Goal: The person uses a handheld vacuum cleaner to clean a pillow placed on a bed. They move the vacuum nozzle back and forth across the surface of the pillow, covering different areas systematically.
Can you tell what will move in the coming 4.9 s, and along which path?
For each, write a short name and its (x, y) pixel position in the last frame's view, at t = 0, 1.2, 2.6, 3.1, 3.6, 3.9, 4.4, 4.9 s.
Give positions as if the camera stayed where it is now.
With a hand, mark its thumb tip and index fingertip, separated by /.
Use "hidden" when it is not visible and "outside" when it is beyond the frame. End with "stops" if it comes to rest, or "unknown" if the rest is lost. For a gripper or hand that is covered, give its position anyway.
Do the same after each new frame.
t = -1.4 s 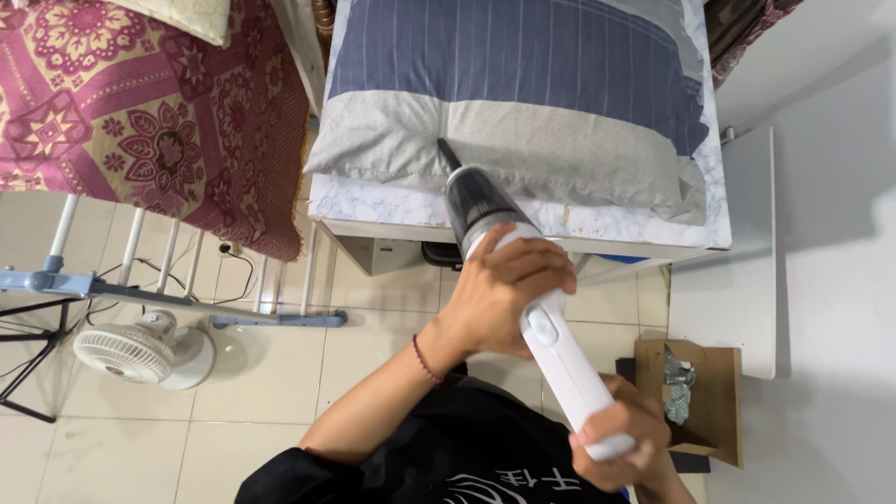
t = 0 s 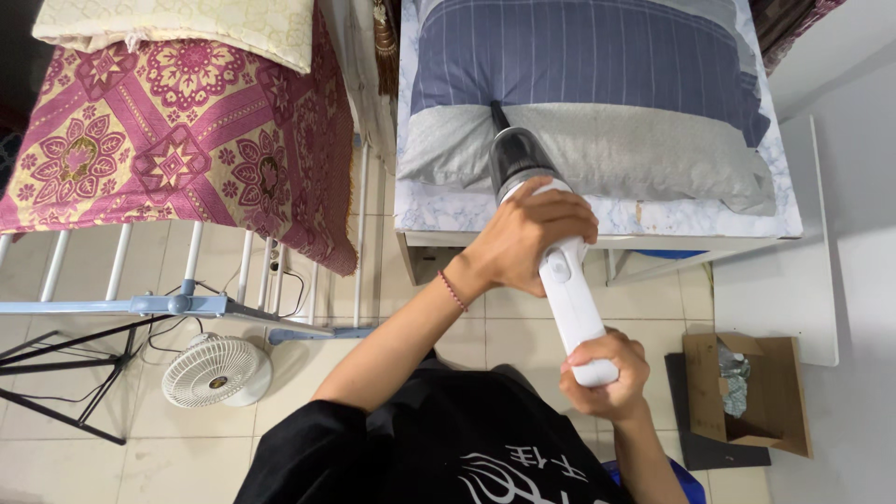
white handheld vacuum cleaner: (546, 231) (590, 331) (519, 254) (569, 294) (575, 300) (569, 294) (507, 260) (462, 256)
left hand: (572, 277)/(590, 240) (622, 375)/(642, 334) (544, 299)/(561, 251) (613, 349)/(630, 296) (615, 346)/(628, 291) (613, 341)/(626, 283) (537, 312)/(547, 255) (497, 305)/(509, 252)
right hand: (568, 362)/(577, 357) (641, 445)/(667, 449) (545, 384)/(551, 385) (609, 446)/(629, 450) (637, 437)/(648, 441) (629, 439)/(645, 448) (541, 395)/(547, 359) (492, 405)/(500, 396)

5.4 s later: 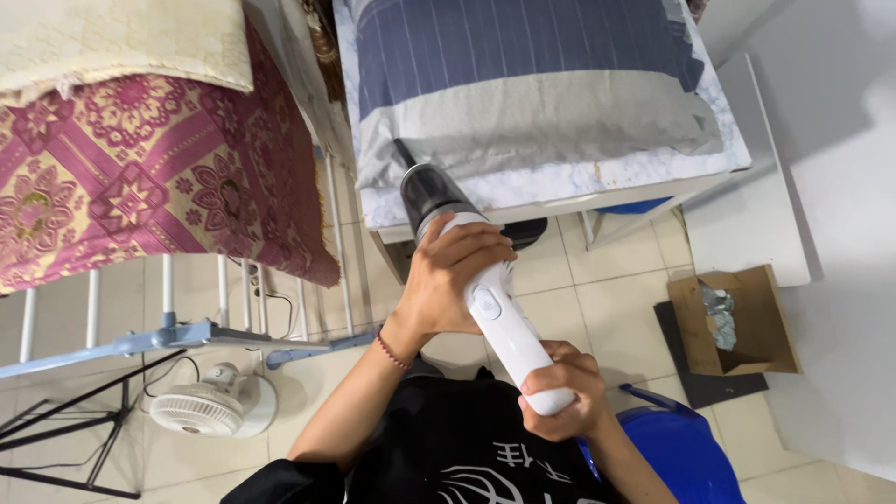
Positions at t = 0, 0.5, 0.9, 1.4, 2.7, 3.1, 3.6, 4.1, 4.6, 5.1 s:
white handheld vacuum cleaner: (469, 266) (500, 250) (510, 295) (450, 226) (527, 218) (534, 195) (456, 105) (402, 38) (430, 92) (514, 200)
left hand: (508, 308)/(510, 257) (544, 288)/(540, 240) (558, 328)/(550, 279) (496, 253)/(485, 207) (591, 230)/(588, 192) (596, 228)/(564, 177) (492, 122)/(477, 85) (430, 59)/(416, 16) (468, 117)/(446, 74) (567, 229)/(539, 181)
right hand: (528, 391)/(531, 386) (546, 361)/(550, 357) (585, 409)/(594, 417) (512, 345)/(510, 344) (629, 377)/(609, 327) (592, 308)/(601, 306) (491, 212)/(494, 196) (419, 135)/(420, 118) (457, 203)/(459, 184) (553, 347)/(560, 323)

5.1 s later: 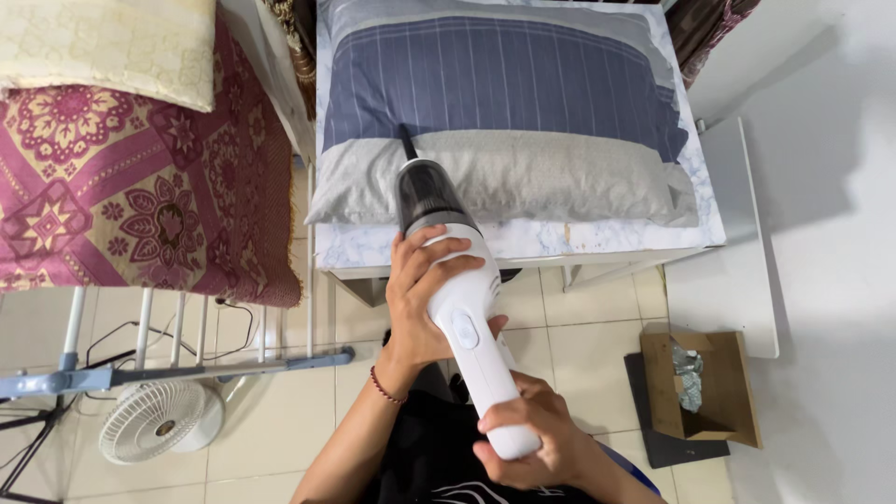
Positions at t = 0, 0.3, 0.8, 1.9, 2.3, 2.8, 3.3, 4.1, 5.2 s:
white handheld vacuum cleaner: (452, 280) (453, 280) (428, 171) (443, 146) (466, 213) (449, 234) (404, 123) (423, 165) (417, 163)
blue and gray striped pillow: (504, 109) (504, 109) (504, 109) (496, 85) (500, 112) (489, 107) stops
left hand: (504, 318)/(477, 265) (500, 312)/(475, 262) (462, 194)/(442, 148) (323, 129)/(315, 121) (330, 166)/(329, 165) (435, 291)/(408, 185) (438, 163)/(411, 86) (464, 201)/(438, 143) (454, 195)/(433, 139)
right hand: (476, 445)/(482, 425) (480, 428)/(477, 419) (449, 313)/(455, 293) (485, 273)/(496, 258) (522, 343)/(530, 345) (506, 368)/(511, 377) (439, 246)/(441, 238) (450, 291)/(452, 286) (450, 299)/(455, 290)

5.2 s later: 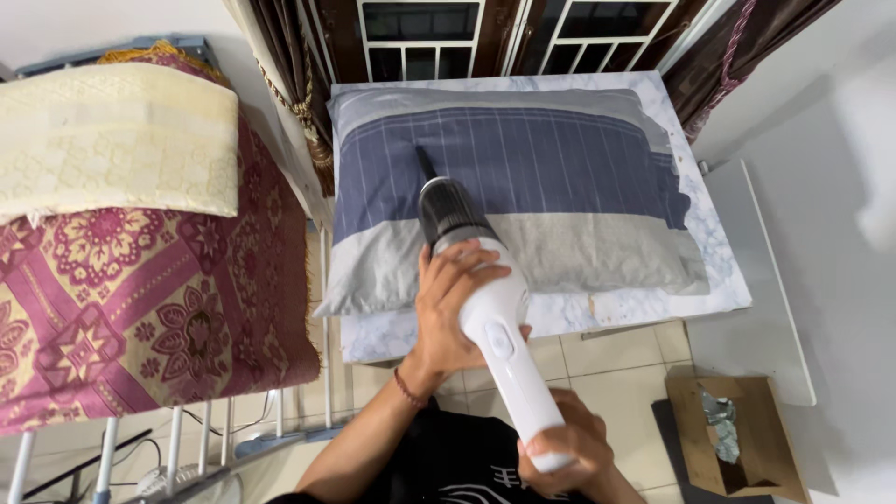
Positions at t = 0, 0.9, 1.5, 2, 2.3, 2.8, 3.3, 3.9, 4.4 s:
white handheld vacuum cleaner: (484, 297) (496, 292) (544, 378) (496, 259) (461, 219) (453, 218) (529, 322) (582, 365) (532, 234)
left hand: (526, 333)/(504, 279) (530, 328)/(515, 277) (584, 424)/(574, 373) (519, 301)/(522, 246) (481, 258)/(490, 199) (464, 246)/(473, 193) (566, 366)/(560, 318) (622, 411)/(621, 371) (562, 269)/(559, 225)
right hand: (523, 437)/(535, 439) (516, 405)/(523, 399) outside (510, 371)/(522, 365) (450, 331)/(471, 323) (428, 328)/(459, 313) (550, 444)/(559, 440) (608, 491)/(623, 490) (548, 346)/(555, 334)

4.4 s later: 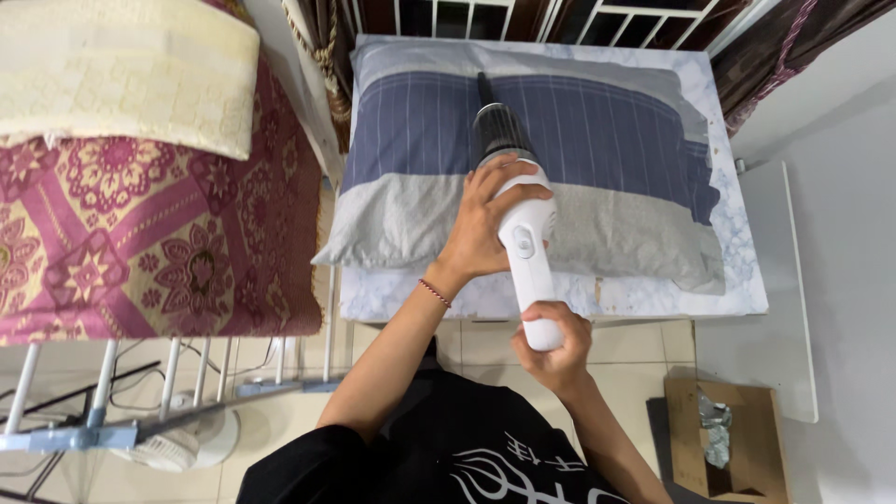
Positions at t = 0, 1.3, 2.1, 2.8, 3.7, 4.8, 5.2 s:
white handheld vacuum cleaner: (517, 207) (601, 343) (585, 283) (531, 185) (624, 400) (570, 219) (568, 211)
left hand: (544, 246)/(544, 199) (635, 391)/(640, 352) (620, 325)/(623, 286) (547, 222)/(555, 176) (658, 453)/(667, 408) (590, 259)/(603, 216) (589, 249)/(597, 207)
right hand: (523, 325)/(530, 313) (612, 464)/(625, 459) (596, 399)/(610, 393) (527, 289)/(532, 271) outside (566, 328)/(577, 316) (565, 317)/(572, 304)

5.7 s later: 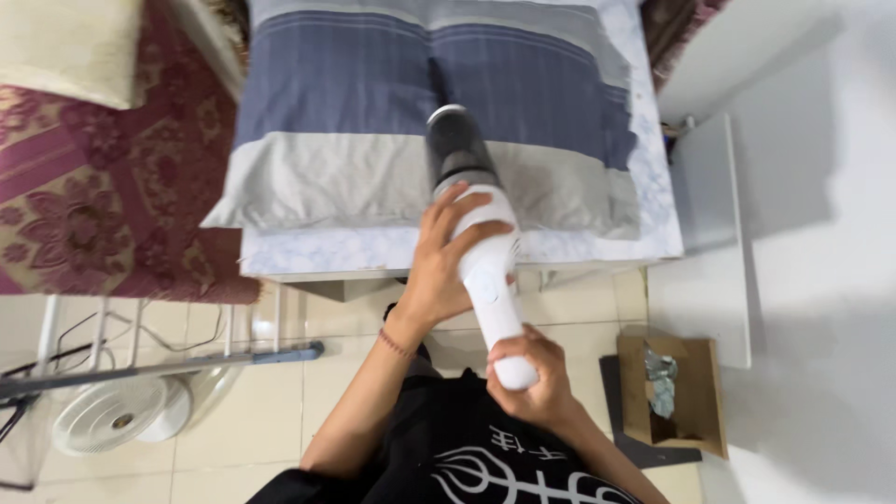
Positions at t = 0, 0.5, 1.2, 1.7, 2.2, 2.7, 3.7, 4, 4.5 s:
white handheld vacuum cleaner: (482, 235) (511, 266) (488, 100) (510, 117) (552, 236) (545, 220) (541, 139) (573, 199) (597, 248)
left hand: (512, 277)/(507, 230) (550, 310)/(542, 266) (511, 138)/(511, 93) (535, 154)/(538, 104) (583, 280)/(589, 231) (573, 265)/(579, 217) (552, 176)/(567, 130) (587, 246)/(603, 199) (615, 303)/(634, 257)
right hand: (489, 367)/(495, 358) (522, 401)/(534, 394) (481, 214)/(490, 201) (507, 233)/(516, 218) (555, 367)/(569, 356) (545, 346)/(558, 335) (528, 245)/(539, 231) (561, 313)/(574, 302) (592, 371)/(604, 362)

